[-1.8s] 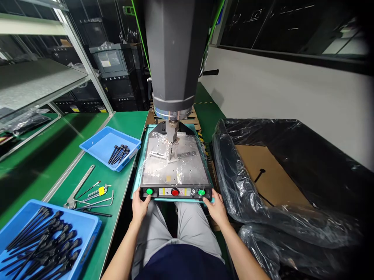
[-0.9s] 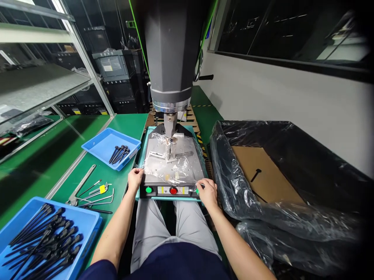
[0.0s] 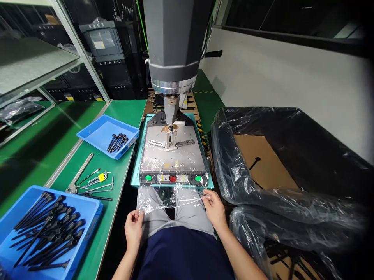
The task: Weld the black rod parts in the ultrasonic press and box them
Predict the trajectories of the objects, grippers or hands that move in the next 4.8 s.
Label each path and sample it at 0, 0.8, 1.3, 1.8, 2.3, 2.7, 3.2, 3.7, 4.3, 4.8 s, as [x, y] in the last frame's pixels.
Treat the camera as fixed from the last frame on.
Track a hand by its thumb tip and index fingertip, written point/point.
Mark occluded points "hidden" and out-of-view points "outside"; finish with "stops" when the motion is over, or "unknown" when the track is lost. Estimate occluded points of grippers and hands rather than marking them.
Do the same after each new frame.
clear plastic film sheet: [172, 191] [172, 200] [168, 203] stops
black plastic rod with round head: [171, 134] [171, 134] [170, 135] [165, 168] [159, 179] [147, 174] [146, 172] [143, 170] stops
left hand: [143, 211]/[139, 211] [141, 204]/[138, 203] [137, 202]/[134, 202] [149, 179]/[149, 174] [158, 169]/[157, 163] [144, 165]/[141, 159] [141, 165]/[138, 161] [136, 163]/[136, 160] stops
right hand: [205, 196]/[203, 191] [185, 143]/[184, 138] [171, 129]/[169, 127] [171, 154]/[166, 153] [159, 166]/[159, 165] [149, 180]/[149, 183] [146, 179]/[148, 181] [144, 179]/[146, 180] [144, 180]/[148, 179] [144, 180]/[149, 178]

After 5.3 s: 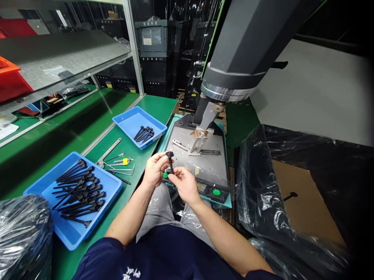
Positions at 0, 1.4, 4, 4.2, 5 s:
black plastic rod with round head: [171, 165] [172, 164] hidden hidden [194, 168]
left hand: [168, 156]/[169, 153] [166, 155]/[168, 151] [180, 178]/[182, 175] [192, 177]/[195, 166] [193, 180]/[195, 181]

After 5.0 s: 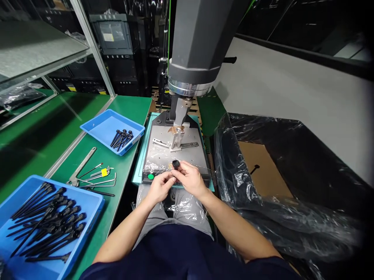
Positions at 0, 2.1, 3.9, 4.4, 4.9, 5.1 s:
black plastic rod with round head: [176, 166] [166, 184] hidden [154, 181] [160, 182] [165, 178]
small black plastic cap: hidden outside hidden [151, 179] [159, 179] [165, 175]
right hand: [174, 171]/[175, 174] [161, 190]/[160, 187] unknown

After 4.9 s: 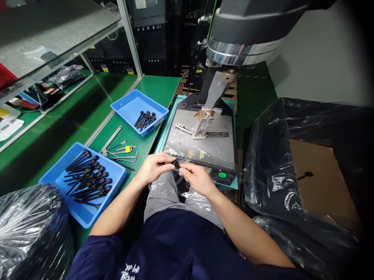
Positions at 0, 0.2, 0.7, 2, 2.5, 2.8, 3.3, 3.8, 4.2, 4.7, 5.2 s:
clear plastic film sheet: [187, 191] [187, 191] [187, 191] [187, 191] [187, 191] [187, 191] [187, 191] [184, 178] [188, 157] [196, 142] [196, 147]
black plastic rod with round head: [177, 166] [183, 163] [202, 142] [204, 120] stops
small black plastic cap: [176, 163] [182, 160] [203, 139] [205, 113] [206, 115] [206, 113] [206, 113] [206, 113] [206, 113] hidden hidden
left hand: [175, 167]/[177, 160] [183, 167]/[186, 157] [208, 138]/[209, 135] [207, 109]/[209, 113] [209, 112]/[207, 114] [209, 112]/[207, 113] [182, 119]/[182, 117] [172, 146]/[167, 142] [178, 134]/[171, 133] [194, 102]/[189, 101] unknown
right hand: [179, 168]/[176, 169] [186, 165]/[184, 171] [209, 143]/[204, 146] [228, 154]/[221, 156] [227, 157]/[220, 159] [226, 158]/[220, 159] [230, 157]/[229, 153] [199, 151]/[199, 147] [206, 147]/[209, 146] [223, 108]/[226, 117] [222, 110]/[223, 118]

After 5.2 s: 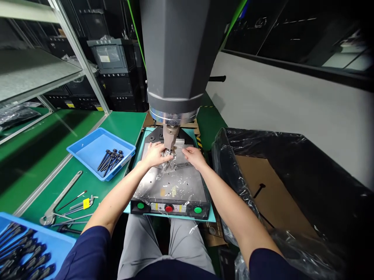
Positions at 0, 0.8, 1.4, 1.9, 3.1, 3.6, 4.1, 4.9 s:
clear plastic film sheet: [168, 183] [170, 179] [170, 178] [170, 178] [170, 178] [170, 178] [168, 181] [164, 238]
right hand: [181, 147]/[184, 154] [201, 148]/[198, 148] [205, 215]/[210, 210] [199, 209]/[206, 209] [207, 219]/[205, 209] [208, 220]/[206, 210] [205, 201]/[210, 194] [210, 205]/[213, 199]

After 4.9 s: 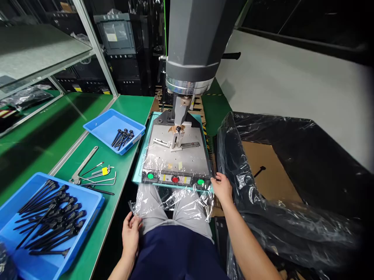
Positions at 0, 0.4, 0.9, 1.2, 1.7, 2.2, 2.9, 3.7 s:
black plastic rod with round head: [178, 135] [177, 135] [179, 137] [176, 165] [163, 179] [156, 180] stops
small black plastic cap: [178, 128] [179, 129] [183, 128] [180, 151] [167, 161] [160, 160] [163, 159] [163, 160]
left hand: [139, 217]/[133, 212] [136, 214]/[134, 212] [136, 201]/[135, 199] [152, 174]/[152, 171] [165, 167]/[164, 160] [158, 166]/[153, 160] [163, 166]/[163, 172] [165, 166]/[160, 170]
right hand: [213, 177]/[216, 173] [186, 134]/[184, 130] [181, 131]/[180, 130] [181, 150]/[177, 149] [167, 163]/[166, 158] [157, 178]/[159, 175] [161, 176]/[159, 175] [162, 174]/[159, 175]

